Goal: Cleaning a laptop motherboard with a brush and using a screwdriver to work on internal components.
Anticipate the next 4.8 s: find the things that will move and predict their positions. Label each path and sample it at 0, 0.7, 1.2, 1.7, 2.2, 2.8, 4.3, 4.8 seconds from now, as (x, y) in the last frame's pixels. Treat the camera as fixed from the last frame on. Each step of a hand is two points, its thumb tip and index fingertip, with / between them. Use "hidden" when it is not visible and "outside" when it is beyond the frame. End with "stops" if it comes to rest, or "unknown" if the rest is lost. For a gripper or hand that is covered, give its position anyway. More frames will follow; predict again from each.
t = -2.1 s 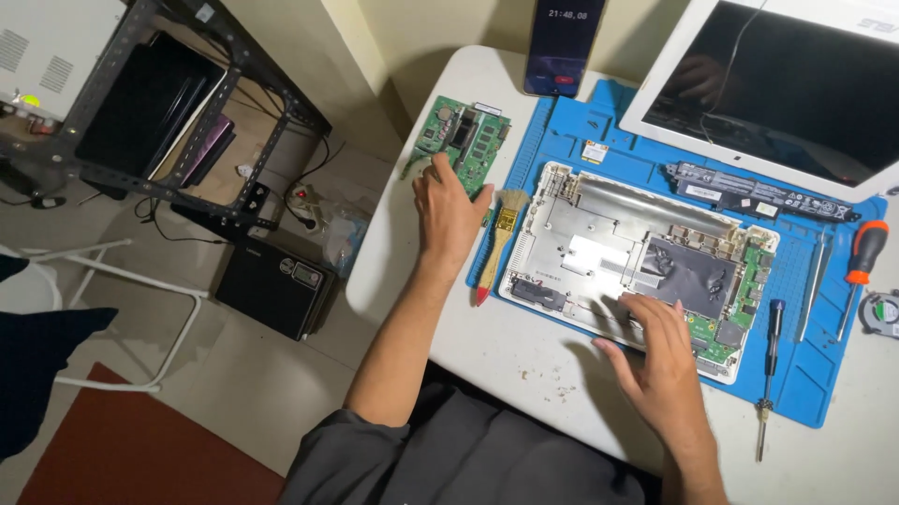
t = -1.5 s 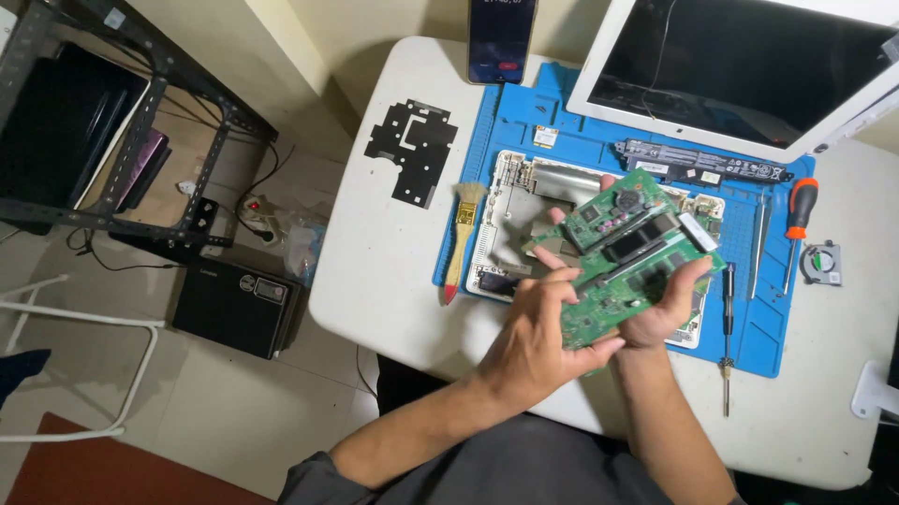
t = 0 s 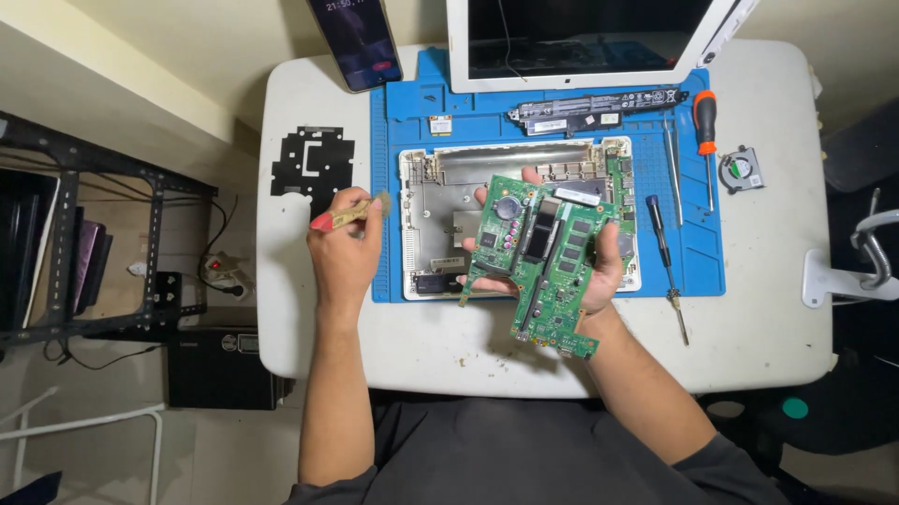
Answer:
green laptop motherboard: (546, 257) (545, 255) (531, 275) (544, 253) (530, 272) (536, 271) (535, 255) (536, 259)
wooden brush with red tip: (351, 213) (457, 257) (448, 251) (490, 302) (467, 257) (456, 286) (513, 280) (484, 248)
left hand: (374, 203)/(371, 207) (503, 245)/(498, 256) (482, 219)/(481, 237) (528, 289)/(519, 302) (516, 220)/(512, 238) (504, 274)/(493, 291) (559, 256)/(547, 272) (531, 226)/(530, 244)
right hand: (613, 225)/(525, 174) (602, 219)/(507, 177) (578, 226)/(499, 194) (620, 222)/(521, 170) (577, 237)/(499, 204) (608, 238)/(505, 182) (619, 198)/(483, 172) (607, 204)/(494, 173)

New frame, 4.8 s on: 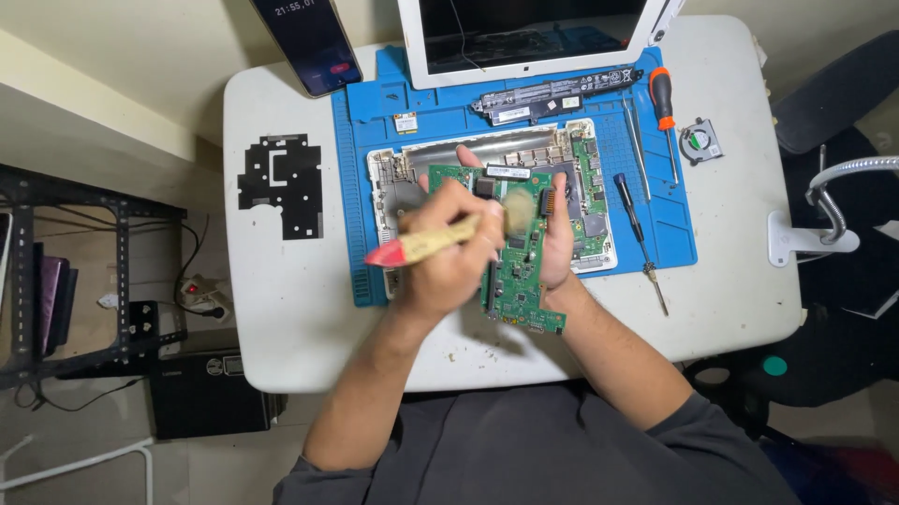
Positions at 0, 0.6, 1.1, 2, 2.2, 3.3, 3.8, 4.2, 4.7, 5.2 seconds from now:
green laptop motherboard: (503, 240) (511, 225) (540, 202) (558, 192) (537, 216) (505, 247) (512, 238) (507, 249) (518, 239) (509, 248)
wooden brush with red tip: (452, 236) (471, 246) (498, 298) (492, 321) (482, 307) (455, 254) (482, 280) (463, 242) (378, 215) (400, 241)
left hand: (496, 209)/(496, 227) (510, 219)/(498, 237) (534, 298)/(522, 309) (535, 310)/(528, 321) (526, 286)/(521, 293) (494, 223)/(494, 234) (519, 248)/(518, 261) (504, 205)/(505, 219) (424, 177)/(423, 190) (438, 214)/(428, 235)
right hand: (565, 179)/(453, 159) (595, 169)/(479, 138) (638, 156)/(527, 106) (637, 146)/(562, 80) (667, 199)/(538, 106) (566, 191)/(477, 154) (582, 175)/(492, 140) (566, 182)/(476, 149) (583, 187)/(487, 153) (576, 198)/(477, 169)

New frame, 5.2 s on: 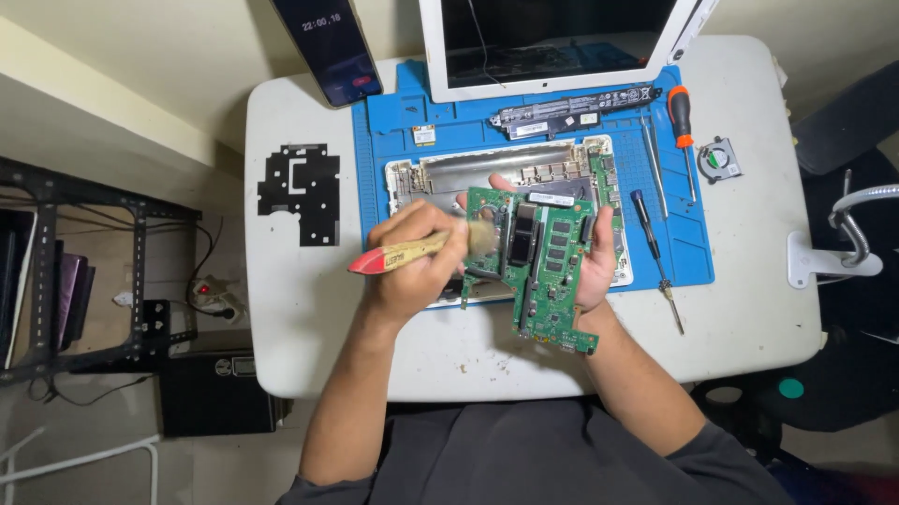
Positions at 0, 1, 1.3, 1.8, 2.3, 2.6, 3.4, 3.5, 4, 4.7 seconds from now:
green laptop motherboard: (532, 260) (535, 265) (536, 269) (535, 273) (537, 266) (542, 267) (556, 250) (564, 245) (549, 256) (559, 252)
wooden brush with red tip: (424, 248) (407, 234) (439, 240) (441, 268) (384, 266) (415, 271) (427, 284) (398, 294) (440, 275) (494, 294)
left hand: (463, 223)/(452, 244) (434, 191)/(439, 206) (465, 196)/(465, 217) (475, 227)/(468, 246) (418, 222)/(416, 239) (467, 250)/(464, 267) (447, 244)/(445, 266) (438, 253)/(431, 272) (483, 243)/(480, 248) (540, 275)/(520, 291)
right hand: (602, 213)/(504, 181) (599, 221)/(501, 188) (598, 232)/(536, 201) (592, 221)/(519, 189) (603, 213)/(496, 183) (614, 206)/(502, 176) (639, 193)/(523, 164) (651, 189)/(535, 155) (627, 197)/(508, 168) (633, 193)/(526, 158)

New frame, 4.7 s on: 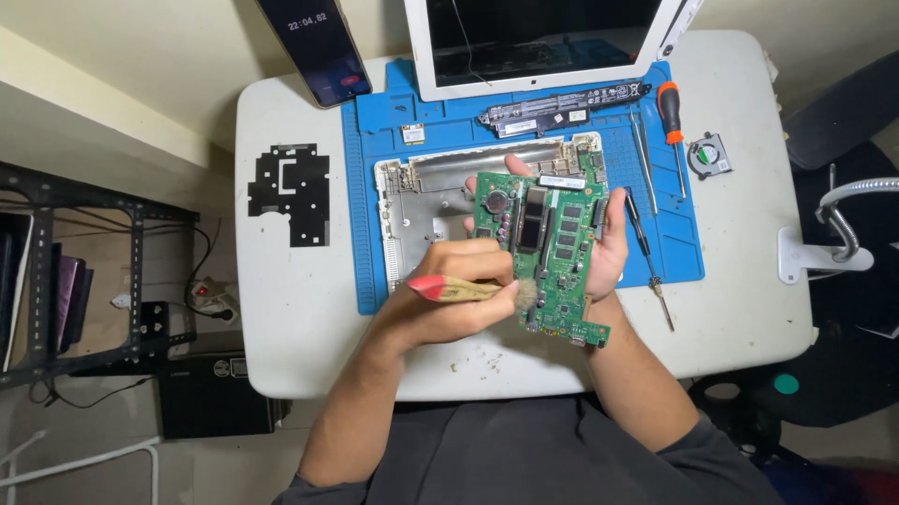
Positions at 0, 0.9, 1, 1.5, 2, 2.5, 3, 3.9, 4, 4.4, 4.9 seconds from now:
green laptop motherboard: (541, 248) (558, 233) (561, 233) (554, 230) (557, 223) (543, 237) (513, 264) (525, 263) (526, 262) (526, 263) (518, 264)
wooden brush with red tip: (473, 292) (476, 282) (486, 303) (477, 267) (505, 287) (488, 274) (467, 247) (467, 248) (468, 247) (479, 255) (441, 243)
left hand: (519, 271)/(499, 288) (519, 266)/(512, 282) (520, 294)/(497, 308) (528, 249)/(522, 259) (547, 278)/(538, 293) (534, 258)/(529, 271) (519, 209)/(510, 229) (510, 211)/(505, 224) (509, 211)/(504, 225) (523, 222)/(518, 237) (479, 220)/(479, 223)
right hand: (611, 189)/(507, 156) (645, 183)/(534, 138) (648, 182)/(543, 135) (638, 181)/(533, 137) (647, 172)/(544, 127) (634, 187)/(520, 143) (578, 204)/(490, 164) (584, 221)/(503, 177) (580, 222)/(502, 177) (581, 212)/(496, 172) (562, 217)/(484, 191)

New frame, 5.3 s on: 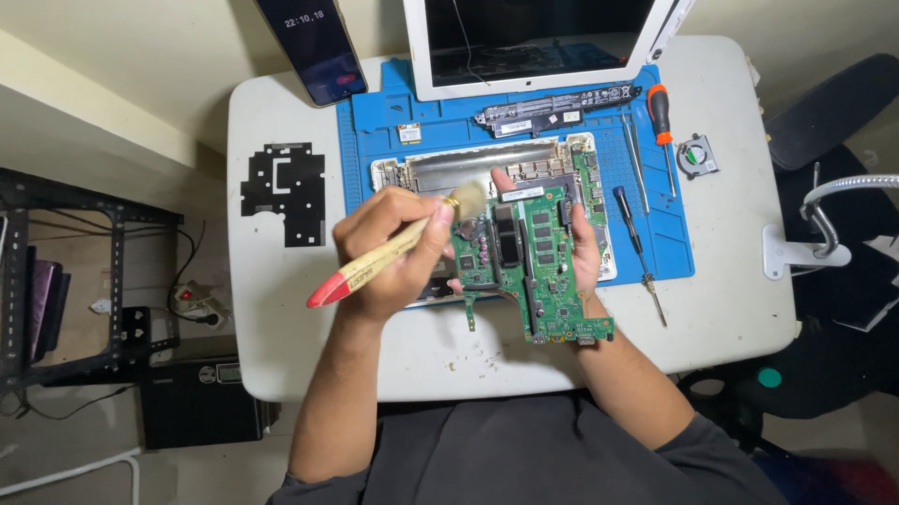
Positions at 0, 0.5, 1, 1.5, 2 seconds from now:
wooden brush with red tip: (399, 247) (452, 269) (431, 244) (452, 263) (462, 270)
left hand: (446, 210)/(444, 220) (488, 247)/(480, 262) (460, 203)/(459, 227) (491, 238)/(480, 258) (498, 246)/(486, 270)

